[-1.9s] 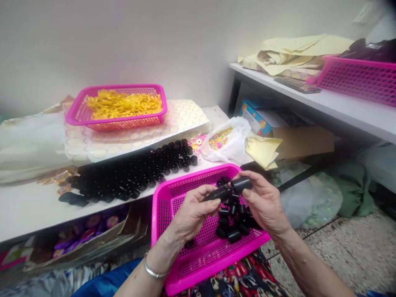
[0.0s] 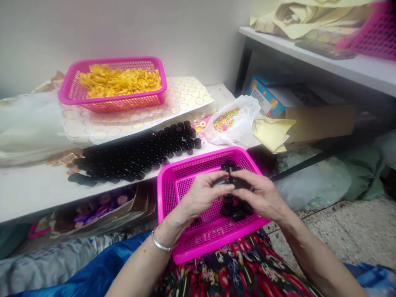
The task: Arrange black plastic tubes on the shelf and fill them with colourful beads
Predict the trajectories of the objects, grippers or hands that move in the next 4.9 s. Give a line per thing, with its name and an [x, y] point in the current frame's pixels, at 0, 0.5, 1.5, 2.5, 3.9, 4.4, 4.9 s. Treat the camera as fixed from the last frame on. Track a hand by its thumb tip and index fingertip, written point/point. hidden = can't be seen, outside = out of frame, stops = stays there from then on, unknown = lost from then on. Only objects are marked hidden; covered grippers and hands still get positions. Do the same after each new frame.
black plastic tube: [220, 181] [193, 183] hidden [199, 199] [179, 209] [53, 205] [68, 190]
black plastic tube: [241, 183] [241, 174] [238, 190] [230, 187] [192, 205] [179, 205] [168, 200]
black plastic tube: hidden [194, 214] [192, 216] [209, 190] hidden hidden hidden
left hand: [232, 185]/[234, 176] [200, 193]/[200, 182] [197, 201]/[190, 204] [210, 186]/[210, 184] [201, 220]/[198, 207] [68, 199]/[59, 198] [75, 192]/[66, 193]
right hand: [236, 190]/[231, 175] [239, 177]/[238, 170] [227, 182]/[231, 183] [230, 194]/[232, 183] [192, 211]/[182, 206] [175, 214]/[174, 190] [158, 212]/[167, 195]

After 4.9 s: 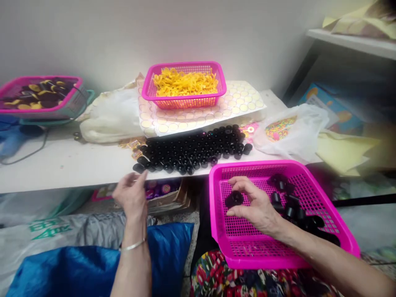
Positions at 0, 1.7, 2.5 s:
right hand: [223, 209]/[232, 193] [275, 199]/[273, 199] [267, 208]/[260, 194]

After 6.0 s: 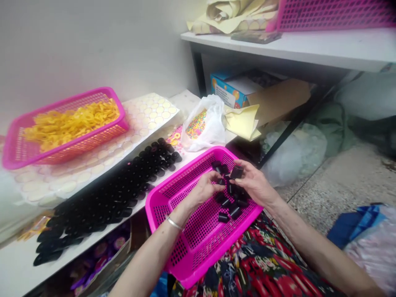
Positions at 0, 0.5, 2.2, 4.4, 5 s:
black plastic tube: [237, 172] [231, 179] [225, 183] hidden hidden
left hand: [226, 188]/[224, 182] [233, 197]/[230, 188] [227, 191]/[220, 172] [216, 198]/[219, 192] [209, 184]/[209, 176]
right hand: [237, 182]/[236, 164] [232, 186]/[234, 171] [224, 184]/[226, 180] [226, 199]/[219, 187] [225, 184]/[219, 177]

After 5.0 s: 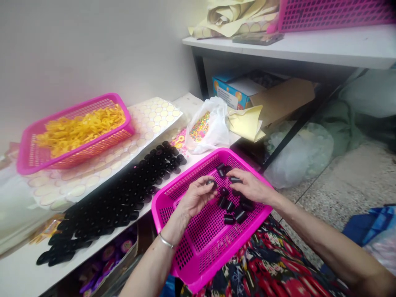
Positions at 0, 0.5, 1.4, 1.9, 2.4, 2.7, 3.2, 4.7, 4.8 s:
black plastic tube: [212, 184] [218, 187] [193, 194] [196, 197] [204, 196] [206, 195] hidden hidden hidden
left hand: [214, 186]/[214, 178] [218, 184]/[218, 183] [192, 191]/[192, 189] [194, 193]/[195, 191] [203, 193]/[203, 193] [205, 193]/[205, 193] [205, 192]/[210, 189] [166, 185]/[166, 183] [165, 185]/[166, 183]
right hand: [231, 187]/[224, 179] [228, 192]/[223, 184] [217, 201]/[219, 206] [215, 199]/[212, 189] [217, 192]/[216, 181] [217, 190]/[217, 179] [208, 201]/[204, 186] [254, 233]/[245, 232] [256, 233]/[246, 231]

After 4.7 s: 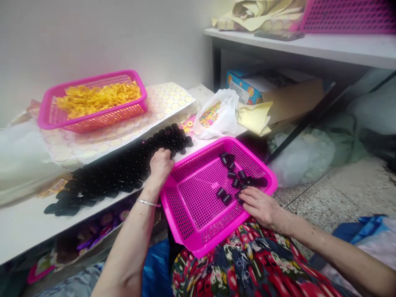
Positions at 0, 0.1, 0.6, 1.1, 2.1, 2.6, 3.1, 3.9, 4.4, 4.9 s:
black plastic tube: hidden hidden hidden hidden [234, 170] [236, 170] [224, 170] [192, 140] [191, 139] hidden
black plastic tube: hidden hidden hidden [235, 174] [252, 164] [247, 168] hidden hidden hidden hidden
left hand: [171, 160]/[171, 160] [170, 161]/[171, 160] [194, 167]/[196, 167] unknown
right hand: [249, 211]/[240, 210] [250, 211]/[241, 210] [250, 199]/[243, 194] [237, 182]/[231, 174] [252, 169]/[254, 158] [245, 173]/[247, 161] [228, 178]/[225, 159] [238, 176]/[236, 178] [222, 160]/[220, 161] [230, 169]/[224, 165]

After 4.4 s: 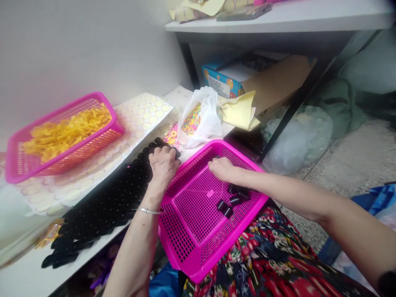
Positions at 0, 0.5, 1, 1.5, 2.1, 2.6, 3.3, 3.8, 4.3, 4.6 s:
black plastic tube: hidden [221, 173] [231, 184] [231, 182] [233, 181] [248, 163] [259, 179] [251, 183] [262, 173] [261, 173]
left hand: [179, 159]/[177, 157] [223, 212]/[228, 210] [216, 179]/[216, 182] [217, 178]/[217, 183] [216, 180]/[214, 177] [225, 197]/[222, 196] [244, 194]/[242, 185] [243, 195]/[240, 186] [236, 194]/[236, 182] [256, 191]/[259, 187]
right hand: [215, 167]/[214, 169] [223, 177]/[217, 174] [231, 191]/[232, 177] [230, 191]/[232, 178] [231, 188]/[234, 175] [247, 169]/[251, 160] [259, 187]/[257, 173] [252, 192]/[248, 178] [261, 179]/[261, 167] [261, 180]/[261, 167]

